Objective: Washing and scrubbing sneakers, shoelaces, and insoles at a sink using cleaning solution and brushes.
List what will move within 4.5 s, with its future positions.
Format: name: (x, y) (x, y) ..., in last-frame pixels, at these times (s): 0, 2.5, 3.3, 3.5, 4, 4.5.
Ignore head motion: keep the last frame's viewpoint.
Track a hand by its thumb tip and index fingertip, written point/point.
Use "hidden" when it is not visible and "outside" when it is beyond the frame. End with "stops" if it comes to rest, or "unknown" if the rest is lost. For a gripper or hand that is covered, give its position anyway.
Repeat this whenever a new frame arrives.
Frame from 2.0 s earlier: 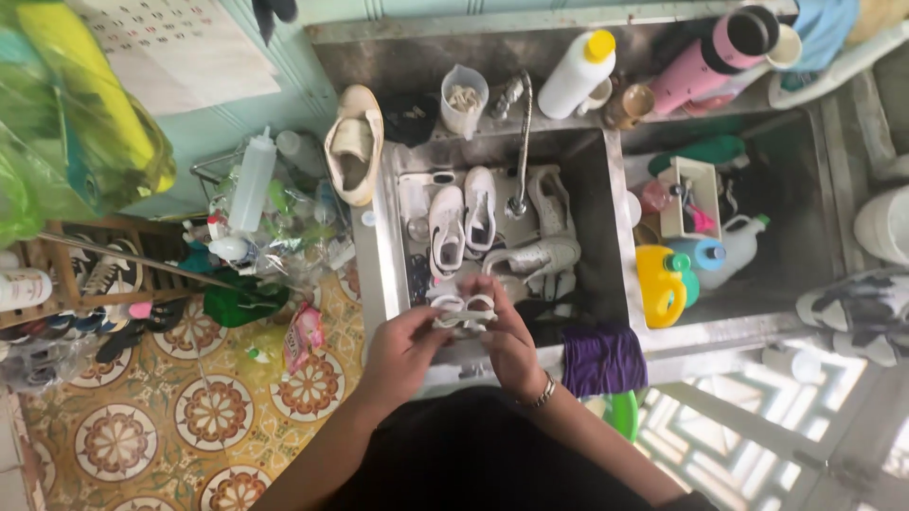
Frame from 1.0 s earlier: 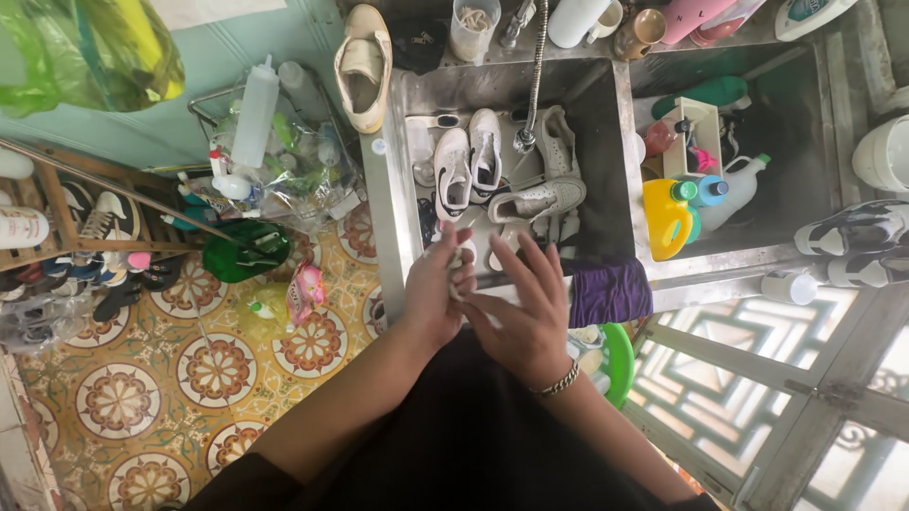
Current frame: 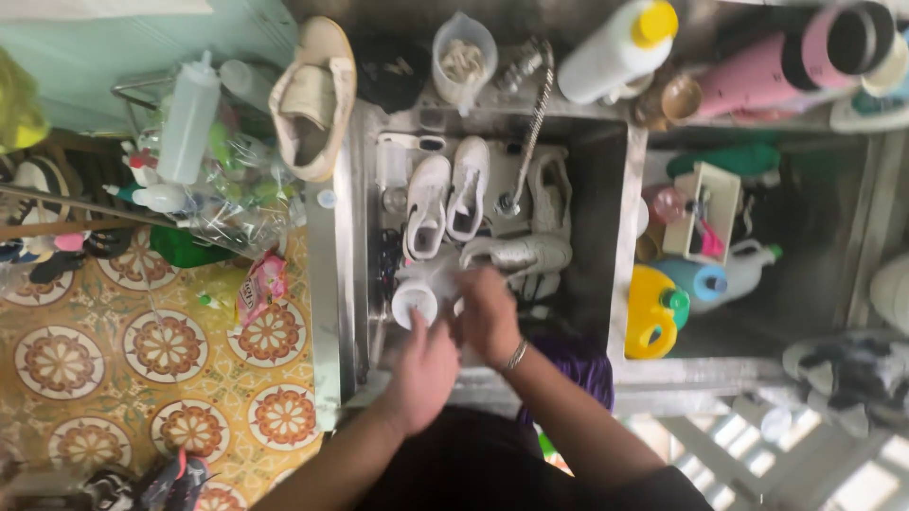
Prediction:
white jug in yellow plastic bag: (217, 304) (176, 315) (195, 417) (339, 493) (443, 483) (479, 372)
small green jug cap: (205, 299) (215, 316) (283, 445) outside hidden hidden
left hand: (413, 314)/(455, 303) (313, 471)/(308, 467) outside outside outside (464, 307)/(479, 286)
right hand: (456, 288)/(454, 276) (201, 331)/(206, 326) (269, 475)/(285, 446) outside (472, 487)/(482, 482) (474, 407)/(508, 432)

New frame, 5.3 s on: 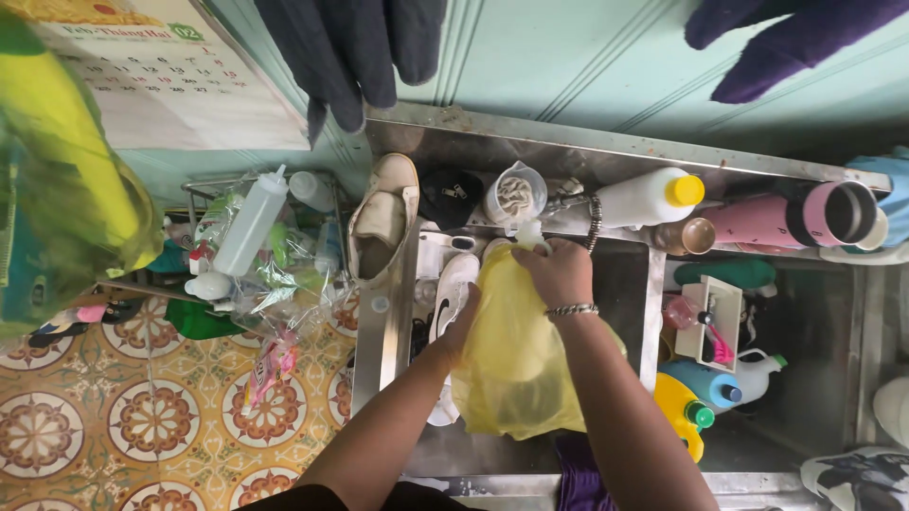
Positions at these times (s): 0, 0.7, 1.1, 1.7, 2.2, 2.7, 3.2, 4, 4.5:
white jug in yellow plastic bag: (523, 341) (523, 330) (524, 326) (524, 325) (517, 322) (500, 347) (485, 468) outside (190, 463)
small green jug cap: hidden hidden hidden hidden hidden (430, 290) outside outside (166, 483)
left hand: (471, 283)/(519, 293) (483, 279)/(528, 289) (479, 274)/(533, 283) (478, 274)/(533, 282) (474, 275)/(519, 285) (435, 294)/(440, 276) outside/(529, 478) outside outside
right hand: (517, 252)/(537, 267) (516, 238)/(533, 246) (512, 234)/(529, 242) (509, 233)/(528, 240) (513, 235)/(532, 246) (526, 347)/(555, 373) (505, 493)/(528, 504) outside (179, 500)/(204, 490)

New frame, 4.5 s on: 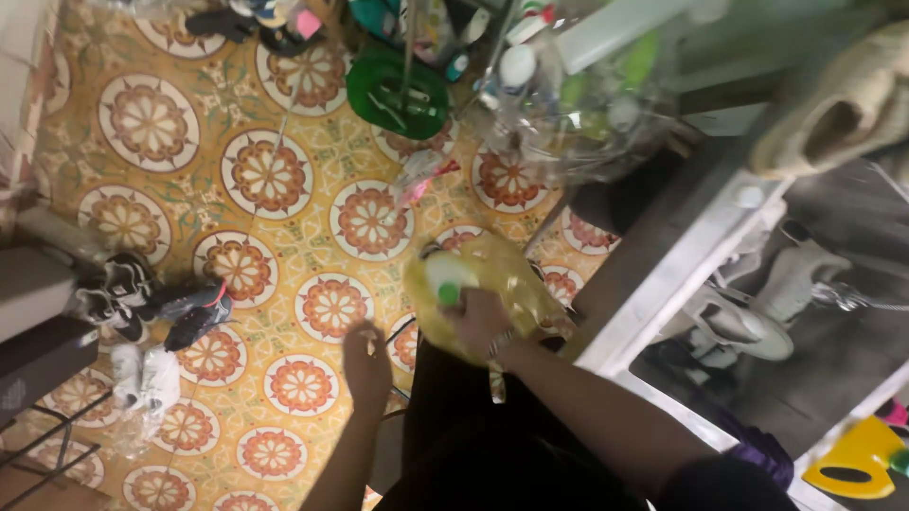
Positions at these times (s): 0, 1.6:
white jug in yellow plastic bag: (476, 288) (614, 274)
small green jug cap: (449, 294) (606, 266)
left hand: (382, 339)/(371, 331) (424, 351)/(423, 342)
right hand: (441, 312)/(461, 316) (704, 390)/(705, 378)

